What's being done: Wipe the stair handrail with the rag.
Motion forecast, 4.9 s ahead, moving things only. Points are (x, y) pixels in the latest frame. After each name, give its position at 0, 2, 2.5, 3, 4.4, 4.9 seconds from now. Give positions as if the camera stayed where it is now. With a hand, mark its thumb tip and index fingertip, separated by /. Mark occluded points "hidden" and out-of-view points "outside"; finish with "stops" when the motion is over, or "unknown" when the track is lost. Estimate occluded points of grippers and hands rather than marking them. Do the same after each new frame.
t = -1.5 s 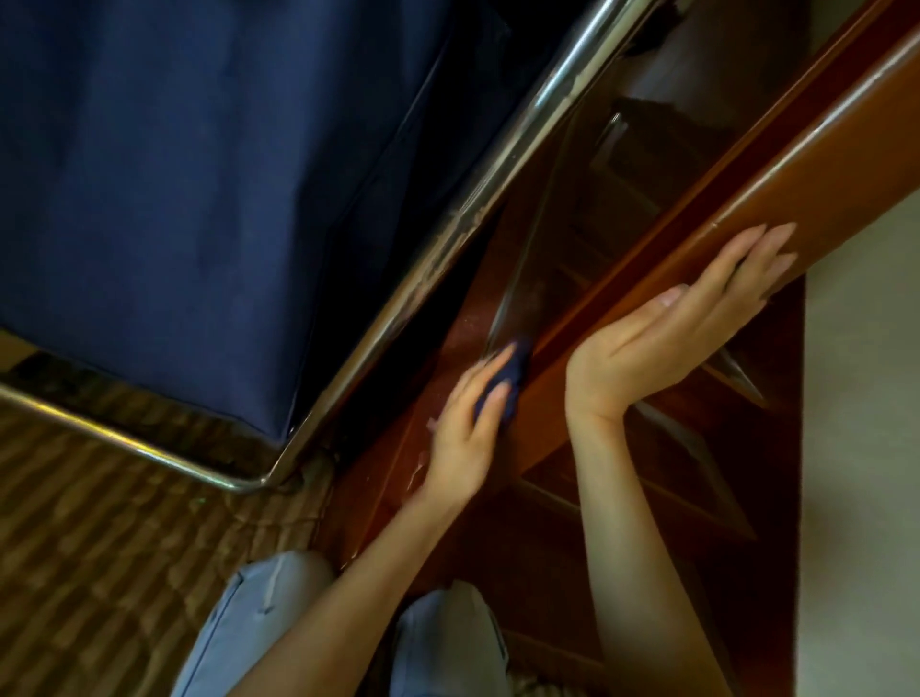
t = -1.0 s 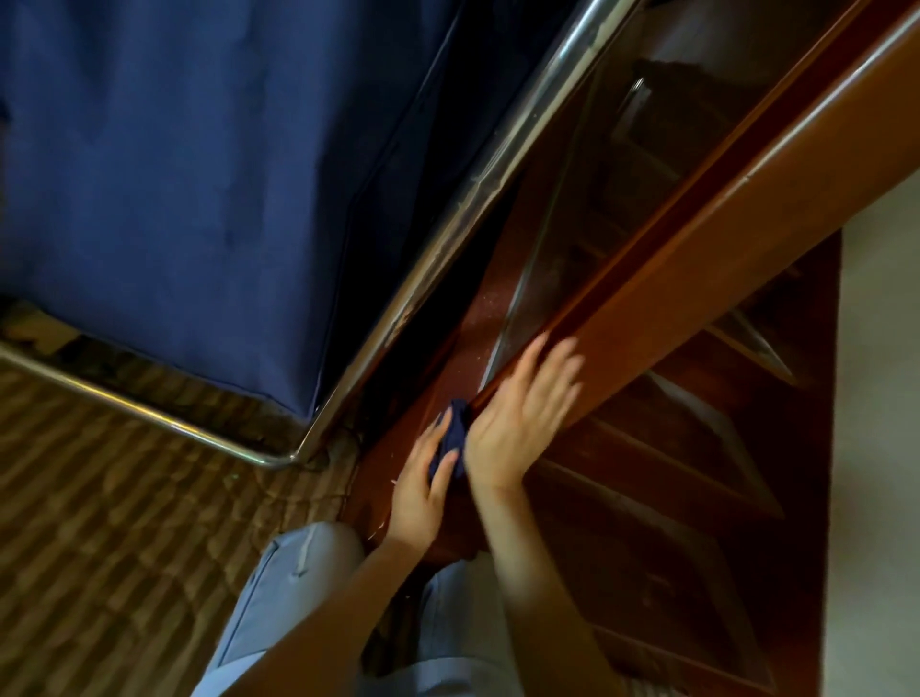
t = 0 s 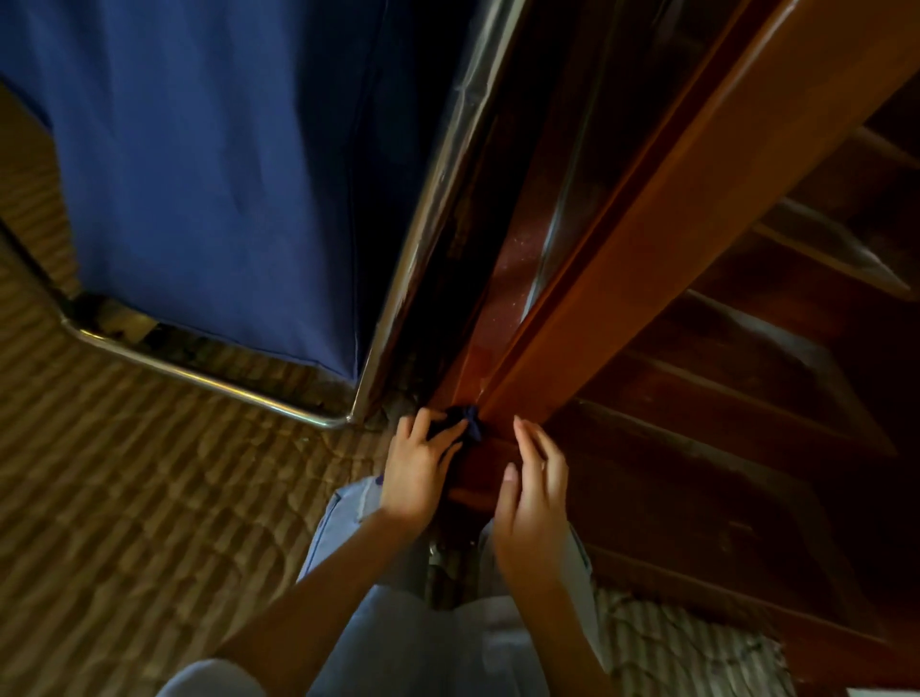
dark blue rag: (460, 425) (715, 293) (733, 251) (822, 163) (675, 350) (548, 465)
left hand: (450, 446)/(459, 422) (720, 226)/(770, 125) unknown
right hand: (516, 463)/(516, 420) (720, 293)/(716, 260) (727, 220)/(763, 195) (860, 83)/(898, 51) (681, 257)/(711, 234) (548, 400)/(566, 383)

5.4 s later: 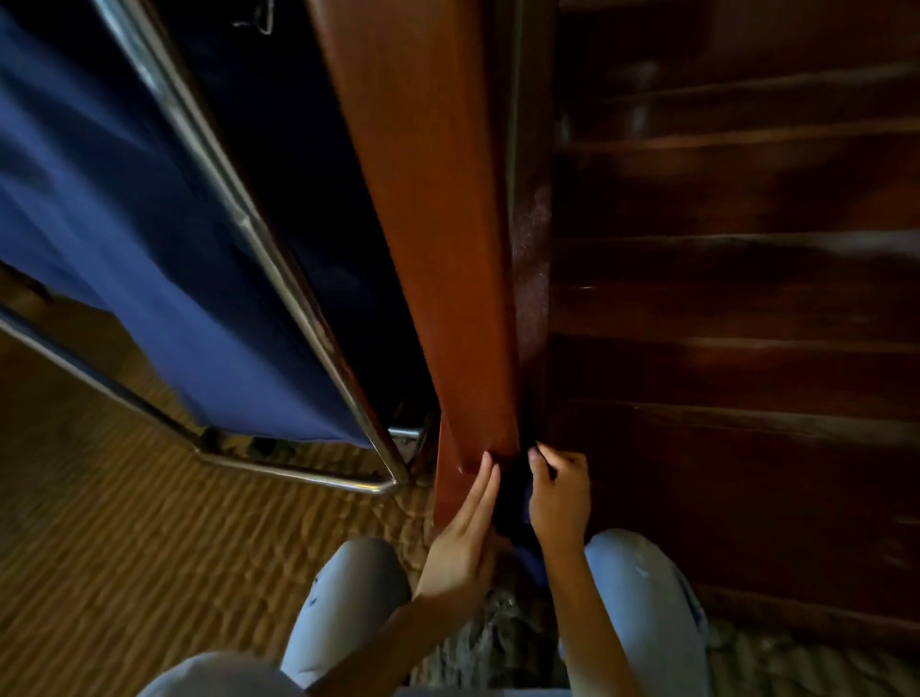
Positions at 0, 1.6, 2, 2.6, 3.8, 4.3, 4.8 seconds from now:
dark blue rag: (520, 517) (405, 477) (368, 344) outside (337, 291) (361, 317) (406, 65)
left hand: (494, 527)/(490, 463) (442, 421)/(453, 411) (404, 258)/(416, 231) outside (315, 197)/(340, 161) (382, 333)/(418, 325) outside
right hand: (535, 451)/(534, 446) (461, 430)/(448, 428) unknown

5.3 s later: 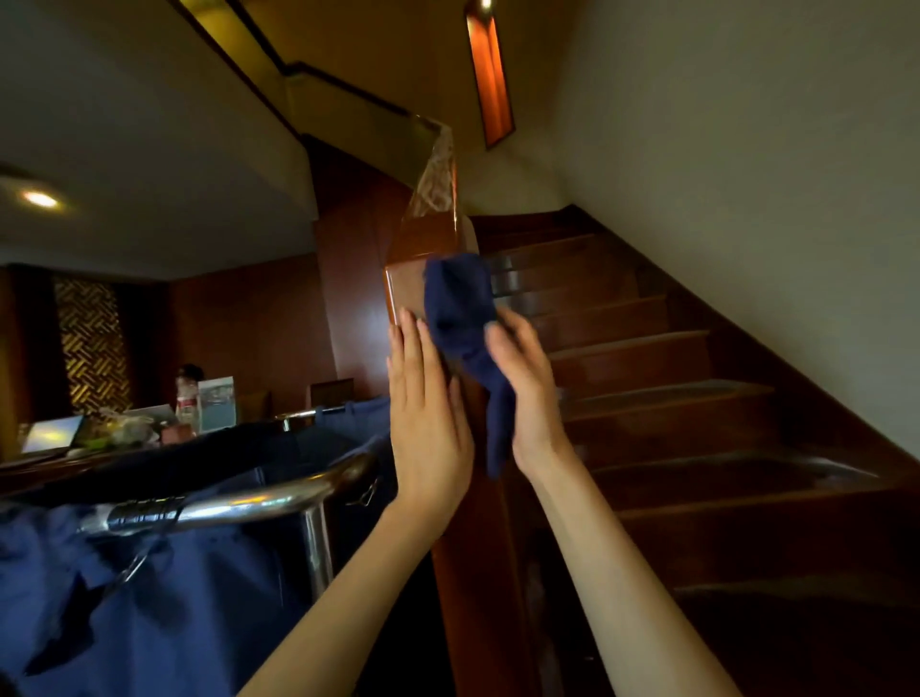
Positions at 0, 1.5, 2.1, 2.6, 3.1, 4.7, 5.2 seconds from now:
dark blue rag: (467, 323) outside outside outside (465, 605) (416, 347) (447, 290)
left hand: (448, 384)/(411, 336) outside outside outside outside/(436, 666) unknown
right hand: (481, 329)/(477, 311) outside outside outside (450, 629)/(450, 587) (406, 328)/(476, 264) (461, 254)/(468, 254)

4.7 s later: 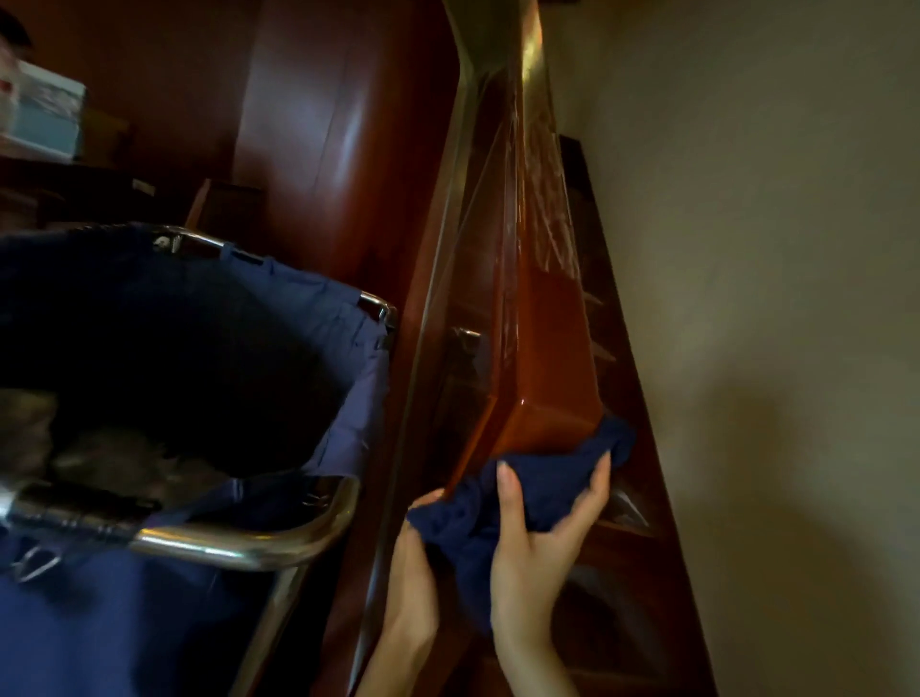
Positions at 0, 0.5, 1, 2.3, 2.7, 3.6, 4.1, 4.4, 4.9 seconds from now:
dark blue rag: (510, 503) (576, 474) (579, 359) (589, 361) (583, 328) (591, 323) (589, 330) (552, 294) (563, 276)
right hand: (507, 471)/(611, 451) (591, 407)/(591, 399) (569, 328)/(569, 330) (589, 364)/(580, 333) (579, 329)/(564, 308) (576, 333)/(576, 291) (595, 286)/(566, 284) (555, 268)/(550, 250) (560, 276)/(559, 254)

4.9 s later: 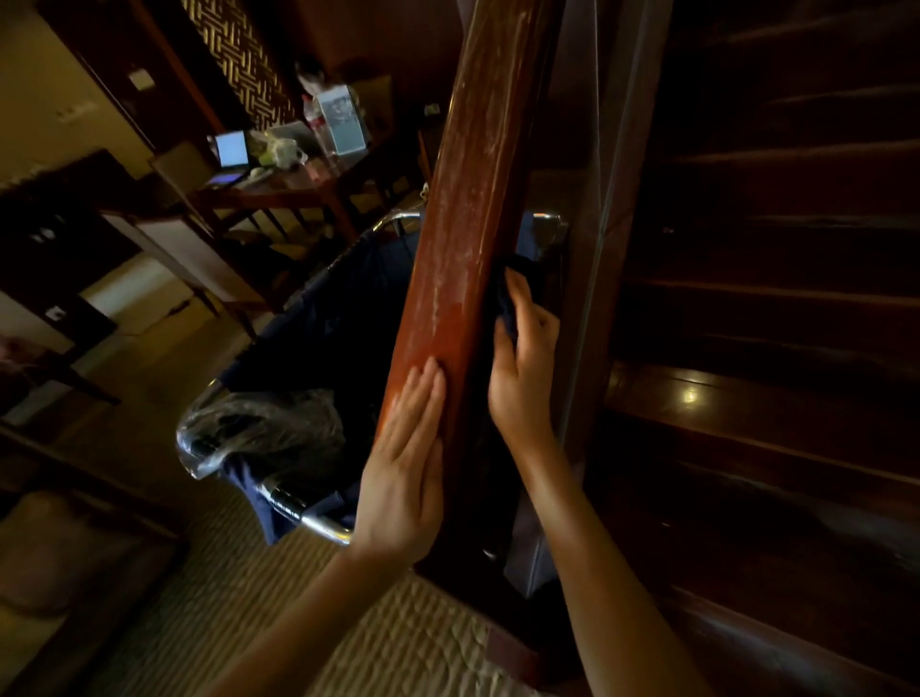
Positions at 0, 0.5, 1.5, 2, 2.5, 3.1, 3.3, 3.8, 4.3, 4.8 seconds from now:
dark blue rag: (512, 309) (512, 291) (495, 280) (502, 247) (471, 467) (285, 454) (289, 461) (362, 440) (336, 463) (386, 408)
left hand: (436, 432)/(437, 372) (437, 425)/(434, 364) (431, 430)/(434, 371) (431, 431)/(434, 368) (421, 432)/(422, 374) (263, 418)/(312, 427) (244, 402)/(306, 389) (353, 472)/(371, 436) (361, 506)/(345, 452) (384, 444)/(394, 401)
right hand: (499, 318)/(510, 273) (502, 305)/(515, 263) (465, 308)/(473, 254) (474, 270)/(485, 215) (491, 451)/(477, 407) (269, 392)/(272, 364) (332, 403)/(319, 379) (373, 448)/(406, 403) (403, 442)/(444, 406) (409, 440)/(445, 407)

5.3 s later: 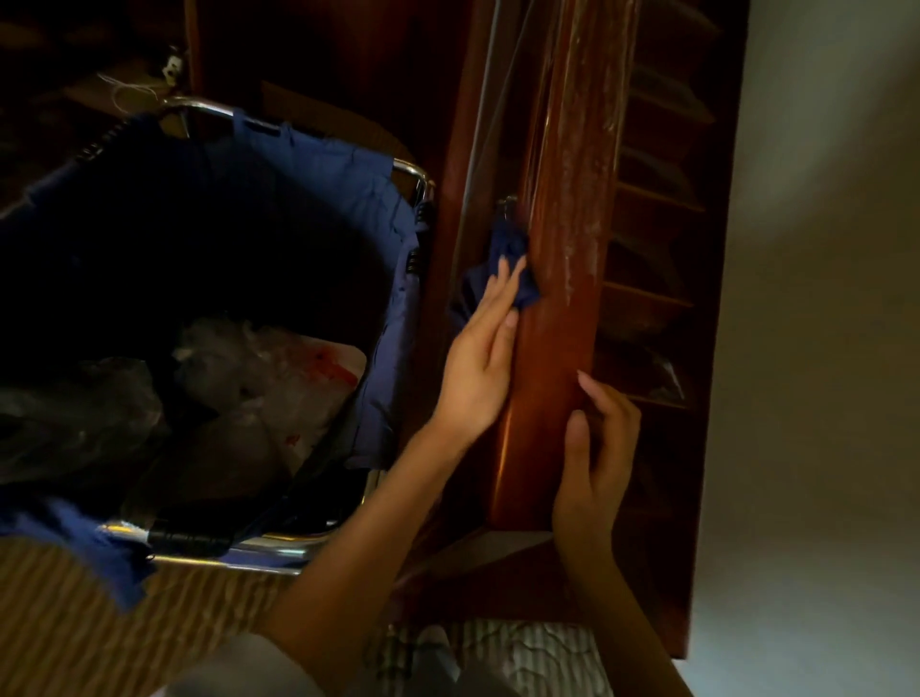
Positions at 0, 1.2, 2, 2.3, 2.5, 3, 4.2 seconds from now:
dark blue rag: (499, 276) (482, 394) (476, 393) (487, 352) (497, 279) (534, 95) (496, 275)
left hand: (515, 317)/(514, 271) (489, 390)/(487, 376) (482, 373)/(485, 370) (492, 335)/(494, 331) (502, 250)/(506, 245) (533, 59)/(536, 60) (502, 246)/(506, 236)
right hand: (583, 415)/(581, 380) (581, 414)/(577, 381) (583, 391)/(586, 355) (573, 319)/(591, 285) (576, 292)/(616, 254) (582, 283)/(629, 247) (593, 290)/(608, 264)

